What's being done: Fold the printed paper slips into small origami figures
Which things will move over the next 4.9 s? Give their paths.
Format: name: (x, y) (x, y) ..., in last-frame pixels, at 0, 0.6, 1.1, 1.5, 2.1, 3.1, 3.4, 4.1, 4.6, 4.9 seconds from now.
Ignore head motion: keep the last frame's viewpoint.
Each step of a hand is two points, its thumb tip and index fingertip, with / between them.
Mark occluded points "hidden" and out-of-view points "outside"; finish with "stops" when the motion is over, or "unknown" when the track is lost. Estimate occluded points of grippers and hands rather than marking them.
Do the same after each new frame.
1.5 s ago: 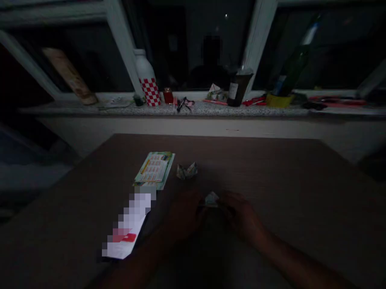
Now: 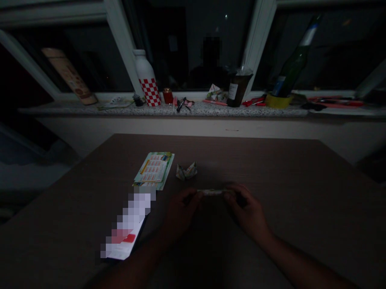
folded printed paper triangle: (211, 193) (214, 191) (215, 192) (216, 193) (212, 197) (212, 203) (211, 201) (208, 199) (209, 202) (210, 203)
left hand: (202, 193)/(203, 199) (206, 198)/(205, 202) (206, 199)/(205, 201) (206, 199)/(203, 204) (213, 205)/(205, 189) (215, 209)/(212, 214) (216, 209)/(212, 212) (213, 205)/(212, 210) (215, 209)/(213, 214) (215, 211)/(213, 215)
right hand: (227, 195)/(226, 190) (225, 199)/(224, 200) (225, 200)/(228, 203) (226, 199)/(231, 205) (224, 201)/(232, 208) (217, 210)/(222, 193) (218, 208)/(226, 192) (223, 202)/(222, 200) (221, 204)/(219, 215) (223, 205)/(228, 224)

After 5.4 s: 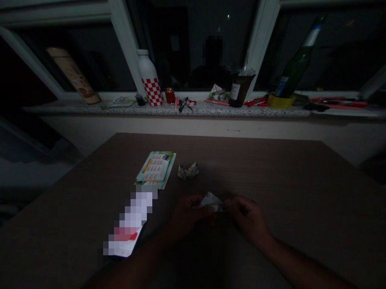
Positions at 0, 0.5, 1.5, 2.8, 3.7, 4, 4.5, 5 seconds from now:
left hand: (216, 207)/(213, 211) (217, 210)/(213, 214) (216, 210)/(213, 213) (212, 204)/(205, 186) (215, 205)/(210, 190) (215, 204)/(209, 191) (216, 216)/(220, 207) (210, 208)/(214, 205)
right hand: (226, 201)/(233, 216) (222, 205)/(223, 215) (221, 203)/(228, 214) (222, 206)/(225, 198) (222, 207)/(220, 207) (226, 201)/(224, 196) (228, 201)/(223, 200) (225, 209)/(221, 205)

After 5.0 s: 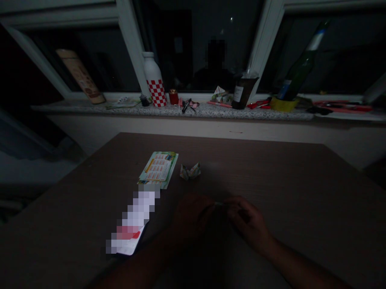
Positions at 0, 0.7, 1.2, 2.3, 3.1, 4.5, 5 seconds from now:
left hand: (213, 209)/(216, 206) (212, 209)/(214, 208) (214, 210)/(217, 208) (218, 216)/(220, 215) (212, 208)/(213, 205) (207, 201)/(208, 202) (203, 195)/(204, 205)
right hand: (227, 210)/(223, 206) (225, 209)/(223, 207) (225, 211)/(220, 207) (224, 219)/(217, 217) (235, 205)/(233, 207) stops

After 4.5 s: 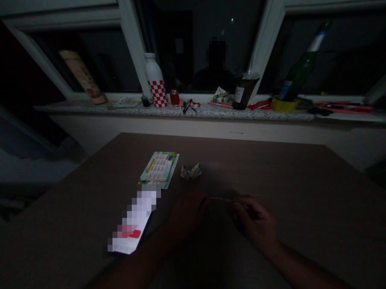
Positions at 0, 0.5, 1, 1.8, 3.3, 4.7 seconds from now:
folded printed paper triangle: (220, 201) (219, 201) (217, 200) (213, 197) (214, 195) (215, 194)
left hand: (207, 201)/(208, 202) (204, 195)/(205, 206) (203, 193)/(202, 205) (203, 192)/(201, 203) (200, 190)/(199, 200) (201, 192)/(201, 200)
right hand: (236, 204)/(234, 206) (235, 205)/(233, 206) (233, 205)/(230, 205) (231, 205)/(228, 203) (229, 206)/(225, 202) (235, 208)/(224, 200)

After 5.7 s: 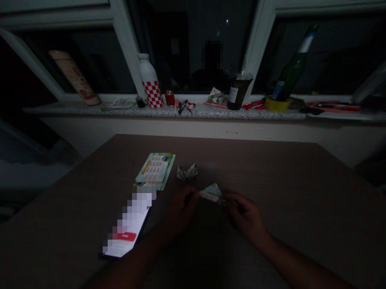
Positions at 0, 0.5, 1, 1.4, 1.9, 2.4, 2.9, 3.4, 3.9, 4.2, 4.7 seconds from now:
folded printed paper triangle: (212, 193) (215, 195) (215, 196) (215, 197) (213, 201) (212, 203) (213, 198) (215, 199) (218, 205) (223, 212) (220, 211)
left hand: (198, 193)/(198, 201) (207, 200)/(205, 213) (206, 200)/(204, 215) (206, 199)/(207, 212) (206, 198)/(209, 209) (206, 198)/(209, 210) (209, 207)/(209, 190) (208, 208)/(211, 204) (209, 208)/(211, 209) (211, 213)/(213, 215) (209, 209)/(212, 215)
right hand: (228, 203)/(221, 199) (226, 199)/(224, 195) (224, 200)/(222, 196) (222, 202)/(221, 198) (220, 205)/(218, 201) (219, 207)/(217, 204) (224, 202)/(220, 199) (225, 200)/(222, 199) (222, 204)/(220, 208) (218, 212)/(215, 214) (221, 209)/(220, 213)

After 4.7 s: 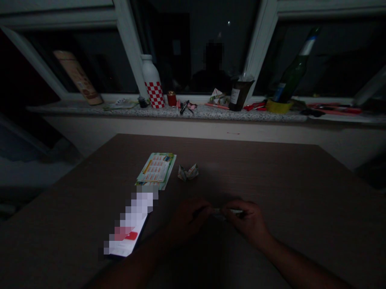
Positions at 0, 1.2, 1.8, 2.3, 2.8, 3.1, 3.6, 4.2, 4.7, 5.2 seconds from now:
folded printed paper triangle: (221, 211) (219, 212) (217, 207) (215, 200) (212, 196) (213, 197) (217, 208) (225, 222) (226, 232) (224, 226)
left hand: (210, 209)/(213, 216) (210, 209)/(211, 213) (207, 203)/(210, 204) (205, 201)/(208, 201) (204, 204)/(206, 197) (207, 206)/(209, 199) (212, 216)/(215, 206) (217, 220)/(217, 212) (228, 245)/(223, 224) (226, 233)/(223, 219)
right hand: (222, 210)/(221, 213) (224, 206)/(224, 211) (228, 202)/(224, 207) (226, 203)/(221, 202) (225, 204)/(221, 199) (225, 203)/(221, 200) (224, 212)/(217, 205) (223, 218)/(216, 215) (222, 226)/(224, 220) (219, 228)/(224, 219)

